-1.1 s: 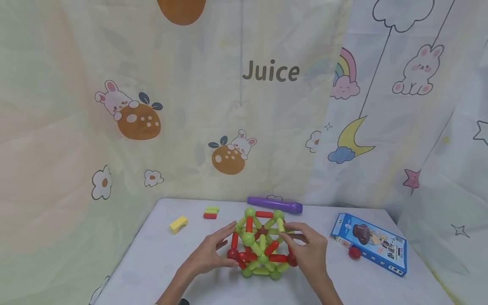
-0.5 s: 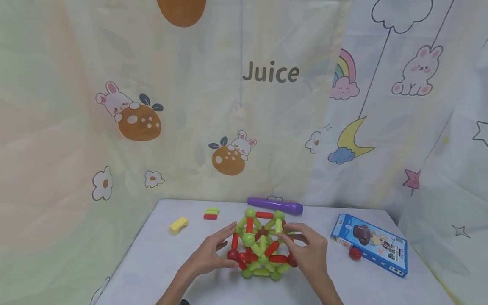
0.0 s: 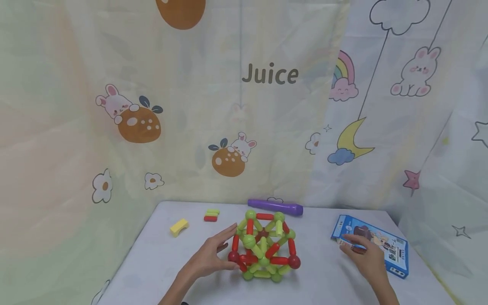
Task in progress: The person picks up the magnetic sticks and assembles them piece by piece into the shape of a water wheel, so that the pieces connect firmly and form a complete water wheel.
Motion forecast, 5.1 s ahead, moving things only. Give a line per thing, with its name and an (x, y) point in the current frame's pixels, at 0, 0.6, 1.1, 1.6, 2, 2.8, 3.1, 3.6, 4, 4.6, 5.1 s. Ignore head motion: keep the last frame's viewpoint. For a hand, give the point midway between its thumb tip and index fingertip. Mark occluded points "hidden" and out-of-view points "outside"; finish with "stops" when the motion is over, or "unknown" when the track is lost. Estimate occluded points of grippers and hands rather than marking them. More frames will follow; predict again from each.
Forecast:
red magnetic ball: (352, 254) (348, 255) (300, 243) (281, 241) stops
red magnetic stick: (210, 219) (210, 219) (210, 219) (210, 219) (210, 219) (210, 219) (210, 219) (210, 219) (210, 219) (213, 221) (214, 237)
right hand: (345, 243) (349, 256) (301, 243) (281, 242) (283, 242) (292, 252) (292, 259) stops

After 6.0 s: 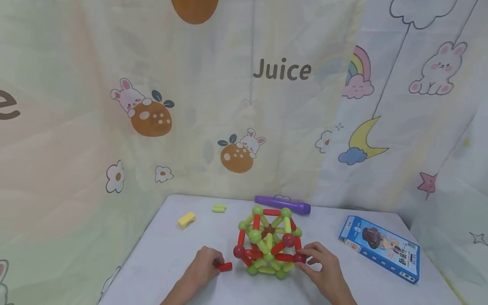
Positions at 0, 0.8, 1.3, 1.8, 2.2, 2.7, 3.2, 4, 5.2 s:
red magnetic stick: (224, 267) (242, 258) (243, 245) stops
green magnetic stick: (219, 210) (219, 210) (219, 210) (219, 210) (219, 210) (219, 210) (219, 209) (222, 231) (244, 239)
left hand: (224, 271) (240, 264) (244, 249) (245, 246) (248, 245) (224, 214) (214, 211) (218, 234) (241, 243)

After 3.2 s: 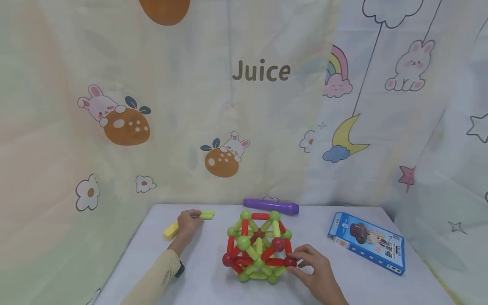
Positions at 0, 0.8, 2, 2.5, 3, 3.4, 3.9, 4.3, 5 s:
green magnetic stick: (206, 217) (210, 240) (232, 248) (260, 242) stops
green magnetic stick: (208, 213) (208, 213) (208, 213) (208, 213) (208, 213) (208, 213) (208, 213) (210, 216) (214, 251)
left hand: (201, 219) (206, 243) (229, 253) (258, 243) (259, 244) (258, 244) (210, 211) (207, 217) (214, 252)

